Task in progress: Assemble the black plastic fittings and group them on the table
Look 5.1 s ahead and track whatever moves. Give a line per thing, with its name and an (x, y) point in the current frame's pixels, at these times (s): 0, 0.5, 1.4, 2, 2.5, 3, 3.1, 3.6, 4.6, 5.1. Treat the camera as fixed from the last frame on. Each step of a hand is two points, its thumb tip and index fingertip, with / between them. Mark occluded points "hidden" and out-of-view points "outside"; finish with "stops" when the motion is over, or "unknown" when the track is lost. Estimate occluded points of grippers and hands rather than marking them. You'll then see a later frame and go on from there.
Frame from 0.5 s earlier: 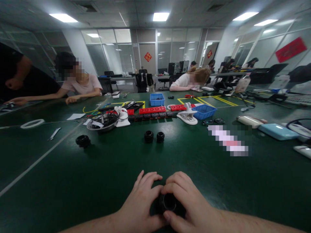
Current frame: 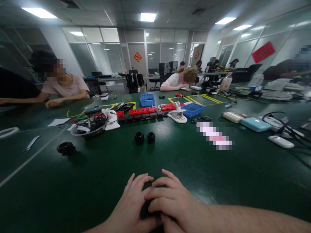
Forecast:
black threaded fitting body: (154, 208) (158, 203) (161, 213) (160, 209) (159, 203) (159, 216) (159, 214) (160, 205) (159, 207) (160, 204)
black fitting cap nut: (155, 207) (155, 207) (161, 221) (167, 211) (167, 206) (165, 215) (166, 215) (168, 207) (168, 209) (169, 206)
left hand: (154, 216)/(161, 190) (155, 219)/(161, 186) outside/(171, 195) (155, 223)/(169, 204) (170, 211)/(155, 197) (155, 228)/(177, 215) (155, 225)/(174, 214) (169, 211)/(153, 199) (160, 220)/(162, 200) (172, 207)/(153, 200)
right hand: (162, 219)/(149, 217) (156, 229)/(150, 192) (176, 224)/(152, 189) (164, 229)/(152, 202) (161, 230)/(155, 201) (159, 232)/(150, 202) (160, 232)/(151, 204) (161, 232)/(156, 202) outside/(152, 201) outside/(156, 201)

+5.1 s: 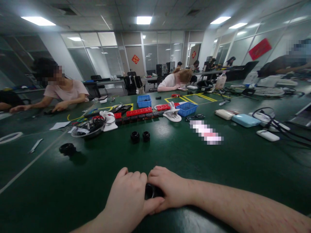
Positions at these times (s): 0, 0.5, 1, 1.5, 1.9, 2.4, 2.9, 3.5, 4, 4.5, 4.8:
black threaded fitting body: (150, 192) (148, 192) (152, 197) (154, 193) (151, 191) (148, 200) (150, 198) (150, 193) (147, 194) (151, 197) (150, 193)
black fitting cap nut: (157, 193) (155, 194) (157, 197) (159, 194) (157, 191) (154, 199) (156, 197) (156, 193) (154, 195) (157, 196) (157, 195)
left hand: (161, 195)/(145, 190) (151, 198)/(162, 192) (148, 203)/(161, 202) (153, 195)/(151, 191) (159, 190)/(149, 188) (140, 204)/(157, 204) (145, 205)/(157, 193) (161, 202)/(147, 188) (154, 208)/(162, 182) (142, 202)/(158, 195) (149, 209)/(152, 191)
right hand: (151, 218)/(148, 191) (150, 218)/(144, 191) (151, 217)/(152, 194) (151, 214)/(152, 194) (150, 216)/(149, 192) (151, 217)/(146, 194) (151, 215)/(146, 195) (151, 217)/(148, 193) (149, 216)/(138, 187) (151, 216)/(147, 193) (151, 215)/(145, 191)

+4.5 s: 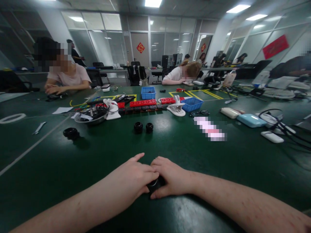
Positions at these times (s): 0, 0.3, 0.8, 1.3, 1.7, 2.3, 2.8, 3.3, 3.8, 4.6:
left hand: (144, 187)/(160, 182) (151, 194)/(155, 179) (159, 194)/(153, 171) (146, 191)/(161, 185) (153, 192)/(156, 177) (162, 185)/(150, 174) (148, 189)/(160, 174) (154, 191)/(149, 173) (166, 192)/(148, 172) (151, 193)/(161, 177)

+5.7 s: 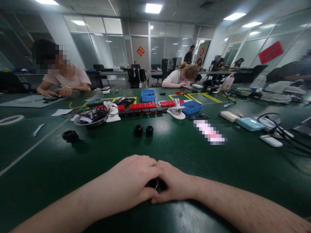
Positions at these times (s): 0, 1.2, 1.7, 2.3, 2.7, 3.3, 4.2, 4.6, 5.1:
left hand: (156, 194)/(165, 181) (156, 193)/(152, 178) (152, 209)/(162, 179) (150, 197)/(159, 181) (154, 197)/(149, 179) (164, 195)/(149, 176) (151, 196)/(149, 180) (154, 196)/(145, 180) (165, 201)/(158, 176)

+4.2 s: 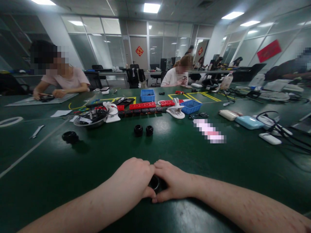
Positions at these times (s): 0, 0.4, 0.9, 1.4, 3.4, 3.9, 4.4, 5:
black threaded fitting body: (155, 183) (155, 183) (155, 184) (156, 188) (152, 183) (152, 183) (150, 185) (149, 188)
black fitting cap nut: (162, 184) (162, 185) (162, 185) (162, 188) (152, 189) (152, 189) (152, 190) (153, 192)
left hand: (152, 196)/(150, 179) (155, 195)/(146, 179) (166, 200)/(158, 175) (153, 192)/(165, 191) unknown
right hand: (154, 203)/(148, 181) (154, 204)/(150, 183) (155, 205)/(148, 181) (154, 204)/(148, 185) outside outside (113, 199)/(122, 177) (144, 211)/(140, 181)

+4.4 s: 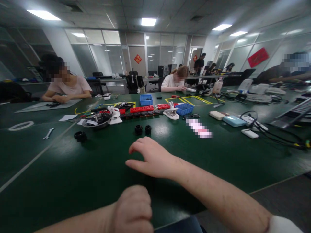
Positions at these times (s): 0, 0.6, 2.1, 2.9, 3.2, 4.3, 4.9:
black threaded fitting body: (149, 170) (148, 172) (144, 167) (143, 166) (143, 164) (127, 147) (109, 135)
black fitting cap nut: (151, 174) (152, 175) (158, 161) (156, 162) stops
left hand: (145, 225)/(145, 212) (146, 191)/(151, 159) (143, 172)/(140, 164) (144, 171)/(143, 162) (144, 170)/(144, 161) (130, 150)/(124, 146) (115, 135)/(105, 136)
right hand: (124, 166)/(129, 156) (145, 182)/(141, 164) (156, 168)/(151, 150) (155, 168)/(150, 154) (156, 168)/(152, 157) (154, 169)/(152, 158) (154, 170)/(152, 157)

